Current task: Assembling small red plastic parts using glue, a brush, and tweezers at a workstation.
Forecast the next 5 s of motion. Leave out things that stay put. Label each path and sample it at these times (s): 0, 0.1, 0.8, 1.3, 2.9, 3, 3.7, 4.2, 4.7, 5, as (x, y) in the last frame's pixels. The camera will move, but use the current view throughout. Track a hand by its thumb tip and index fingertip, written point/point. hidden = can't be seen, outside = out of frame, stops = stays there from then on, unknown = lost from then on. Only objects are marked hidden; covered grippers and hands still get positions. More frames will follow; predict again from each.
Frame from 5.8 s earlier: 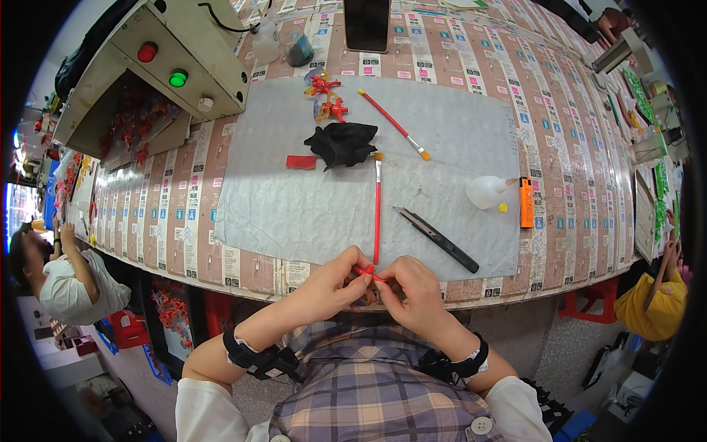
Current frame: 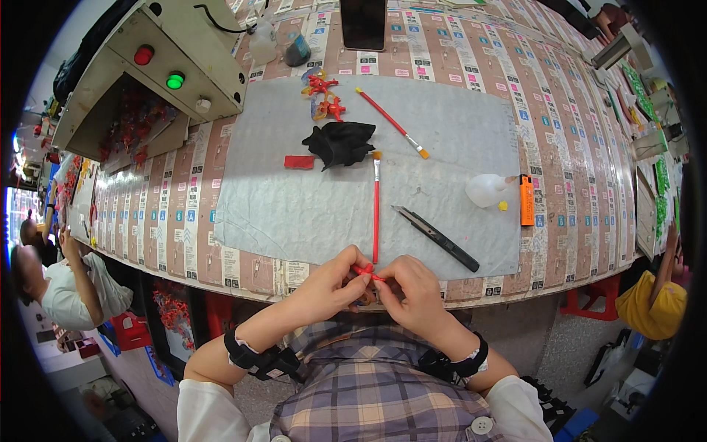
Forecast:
red plastic figurine with translucent base: (367, 275) (367, 275) (367, 275) (367, 275) (368, 272) (366, 278) (352, 276) (353, 272) (349, 269) (351, 276)
red-handled flat brush: (377, 208) (377, 208) (377, 208) (377, 208) (377, 208) (377, 208) (403, 214) (408, 290) (412, 277) (404, 258)
left hand: (369, 276)/(367, 274) (368, 277)/(366, 273) (368, 277)/(367, 273) (368, 277)/(367, 274) (364, 264)/(375, 255) (361, 270)/(373, 259) (348, 272)/(358, 258) (351, 272)/(364, 247) (356, 278)/(357, 240) (358, 288)/(343, 234)
right hand: (379, 280)/(385, 279) (379, 280)/(385, 279) (379, 280)/(386, 278) (377, 281)/(385, 280) (389, 263)/(392, 261) (403, 234)/(407, 228) (409, 220)/(397, 199) (388, 294)/(403, 282) (383, 272)/(395, 270) (384, 266)/(386, 251)

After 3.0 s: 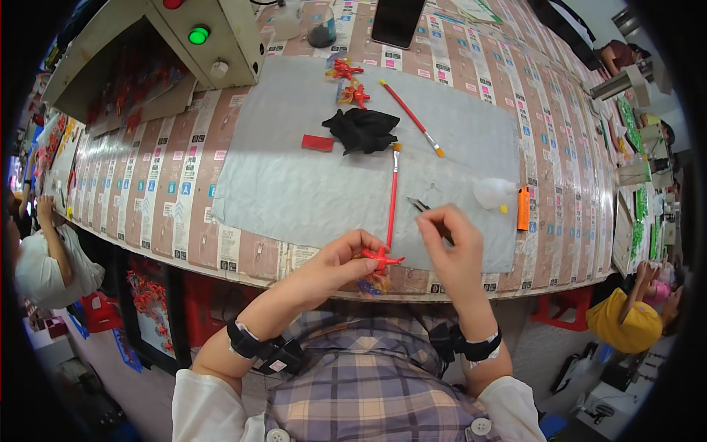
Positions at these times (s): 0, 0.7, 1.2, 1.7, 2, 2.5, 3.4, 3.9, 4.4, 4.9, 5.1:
red plastic figurine with translucent base: (379, 266) (369, 263) (370, 259) (367, 256) (371, 262) (373, 269) (377, 270) (376, 271) (379, 268) (151, 261) (155, 295)
red-handled flat brush: (392, 198) (422, 206) (460, 272) (452, 262) (433, 246) (421, 257) (467, 271) (478, 255) (421, 257) (384, 206) (384, 206)
left hand: (376, 257)/(385, 248) (366, 259)/(375, 245) (372, 258)/(381, 235) (375, 265)/(375, 227) (378, 275)/(367, 220) (368, 274)/(364, 224) (363, 292)/(360, 244) (356, 285)/(358, 242) (352, 268)/(371, 244) (145, 274)/(154, 257) (151, 299)/(155, 294)
right hand: (419, 225)/(422, 220) (424, 213)/(415, 191) (438, 277)/(440, 268) (418, 258)/(426, 257) (407, 253)/(412, 239) (391, 280)/(397, 265) (459, 271)/(450, 254) (442, 262)/(443, 253) (393, 264)/(399, 262) (417, 220)/(411, 198) (410, 220)/(403, 205)

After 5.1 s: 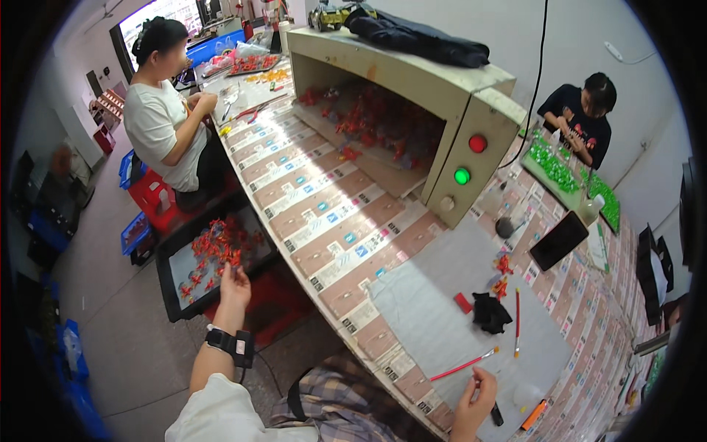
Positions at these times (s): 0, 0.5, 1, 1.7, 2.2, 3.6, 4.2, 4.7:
red plastic figurine with translucent base: hidden hidden hidden hidden (435, 273) (449, 393) (452, 396) (454, 403)
left hand: (225, 258)/(232, 260) (253, 171)/(255, 168) (427, 138)/(428, 137) (424, 143)/(421, 136) (424, 297)/(431, 250) (434, 412)/(457, 373) (434, 414)/(469, 370) (438, 397)/(469, 386)
right hand: (472, 382)/(476, 371) (454, 391)/(456, 383) (448, 395)/(450, 385) (446, 392)/(449, 385) (441, 394)/(445, 386) (458, 405)/(462, 402) (458, 404)/(467, 393) (445, 413)/(465, 405)

